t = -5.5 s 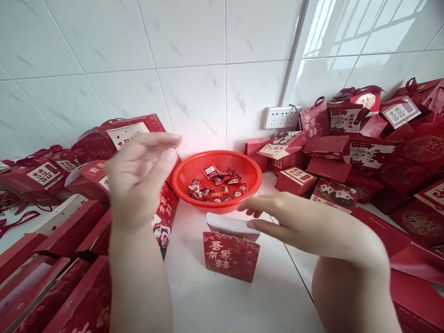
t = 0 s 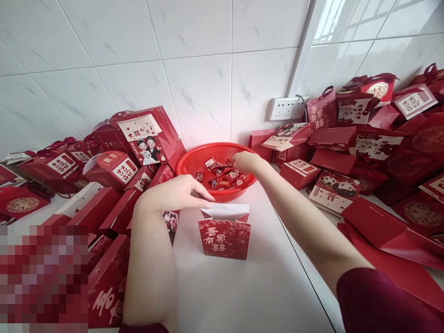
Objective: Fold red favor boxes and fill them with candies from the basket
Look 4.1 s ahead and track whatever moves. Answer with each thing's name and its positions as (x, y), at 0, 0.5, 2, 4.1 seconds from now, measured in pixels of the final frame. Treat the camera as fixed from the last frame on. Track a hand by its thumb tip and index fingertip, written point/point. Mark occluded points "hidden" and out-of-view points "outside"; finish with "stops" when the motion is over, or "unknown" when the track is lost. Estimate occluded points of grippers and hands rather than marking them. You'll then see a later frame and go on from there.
red floral favor box: (225, 234) (223, 234) (239, 220) (238, 218)
left hand: (212, 207)/(217, 203) (218, 210)/(221, 210) (234, 237)/(241, 204) (221, 209)/(206, 214)

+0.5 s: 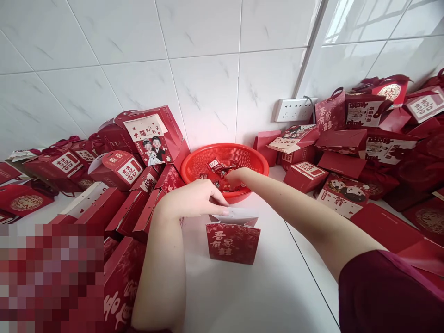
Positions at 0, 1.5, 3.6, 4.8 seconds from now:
red floral favor box: (232, 238) (248, 224) (250, 223) (268, 220)
left hand: (228, 213)/(230, 213) (244, 241)/(249, 207) (231, 213)/(216, 217) (249, 229)/(245, 236)

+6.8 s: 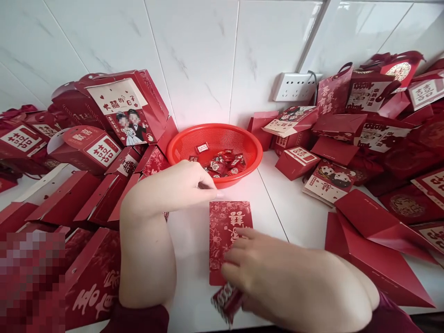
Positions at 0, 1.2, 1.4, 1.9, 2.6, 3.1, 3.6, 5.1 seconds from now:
red floral favor box: (229, 236) (238, 213) (239, 199) (230, 207) (237, 199) (229, 197) (229, 198) (228, 201)
red candy with checkered ends: (228, 302) (275, 247) (267, 226) (246, 251) (253, 229) (245, 178) (240, 165) hidden
left hand: (222, 197)/(212, 206) (234, 231)/(230, 208) (234, 218)/(228, 217) (223, 197)/(205, 207) (234, 199)/(212, 205) (227, 186)/(222, 190) (225, 185)/(222, 183) (218, 199)/(211, 189)
right hand: (242, 292)/(243, 296) (282, 256)/(256, 235) (270, 242)/(248, 216) (250, 265)/(248, 249) (259, 224)/(262, 246) (256, 170)/(273, 185) (260, 161)/(253, 163) (243, 185)/(254, 190)

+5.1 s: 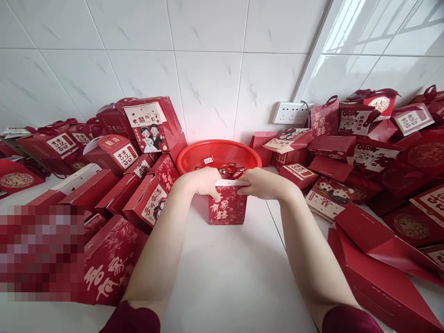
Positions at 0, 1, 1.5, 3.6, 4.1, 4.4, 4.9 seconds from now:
red floral favor box: (228, 203) (225, 205) (225, 210) (136, 133) (138, 131) stops
left hand: (219, 201)/(213, 192) (218, 203)/(210, 194) (223, 195)/(209, 197) (124, 107)/(117, 113) unknown
right hand: (242, 190)/(251, 194) (242, 193)/(249, 192) (244, 195)/(248, 195) (278, 147)/(278, 160) (286, 146)/(286, 159) (307, 159)/(304, 163) (285, 152)/(286, 144)

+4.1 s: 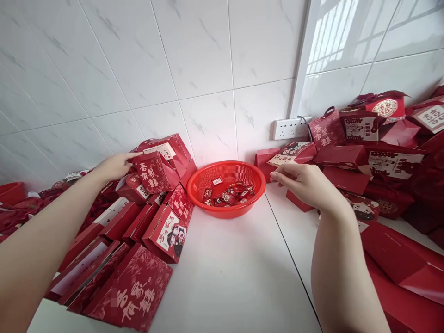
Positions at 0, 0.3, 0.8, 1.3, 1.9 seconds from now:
cream and red favor box with cartoon couple: (292, 154) (292, 154) (290, 152) (286, 153) (267, 268)
right hand: (274, 173)/(279, 184) (307, 178)/(307, 181) (288, 170)/(288, 161) (301, 147)/(296, 156) (252, 210)/(248, 207)

